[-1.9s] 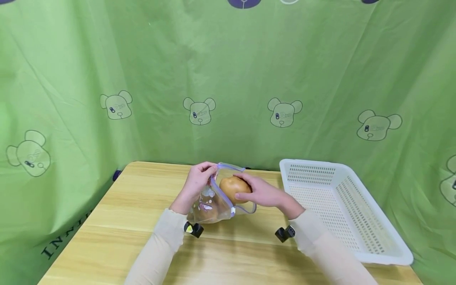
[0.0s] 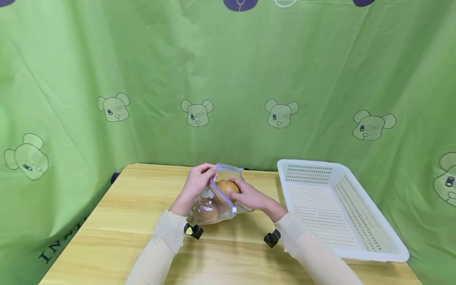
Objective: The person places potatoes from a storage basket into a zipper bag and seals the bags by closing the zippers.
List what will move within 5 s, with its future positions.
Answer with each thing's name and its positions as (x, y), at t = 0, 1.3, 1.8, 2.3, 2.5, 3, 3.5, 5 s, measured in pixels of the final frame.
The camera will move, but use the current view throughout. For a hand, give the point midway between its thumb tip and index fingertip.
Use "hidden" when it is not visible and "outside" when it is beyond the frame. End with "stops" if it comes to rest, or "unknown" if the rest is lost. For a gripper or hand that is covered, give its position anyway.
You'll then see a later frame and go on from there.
clear cartoon-printed zipper bag: (216, 199) (215, 198) (216, 196) (221, 193) (228, 190) (234, 188) (236, 189) (223, 192)
yellow-brown potato: (228, 192) (222, 203) (226, 199) hidden hidden hidden hidden hidden
left hand: (228, 168) (227, 167) (222, 164) (223, 154) (219, 150) (217, 145) (218, 156) (197, 155)
right hand: (238, 186) (243, 195) (247, 197) (260, 170) (265, 163) (274, 159) (278, 156) (277, 165)

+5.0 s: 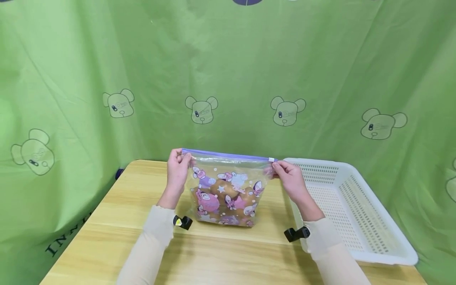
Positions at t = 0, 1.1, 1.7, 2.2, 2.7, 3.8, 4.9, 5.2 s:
left hand: (201, 153) (255, 150) (271, 153) (275, 156) (274, 157) (270, 159) (241, 160) (230, 158)

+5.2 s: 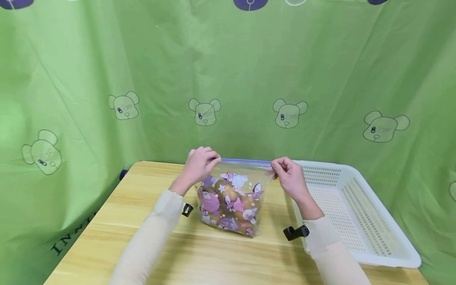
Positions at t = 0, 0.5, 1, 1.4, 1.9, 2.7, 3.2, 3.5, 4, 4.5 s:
left hand: (232, 160) (215, 160) (205, 162) (204, 162) (210, 155) (213, 151) (215, 159) (214, 164) (216, 175) (214, 182)
right hand: (282, 163) (284, 165) (287, 167) (290, 168) (286, 160) (278, 154) (273, 163) (274, 168) (269, 176) (263, 189)

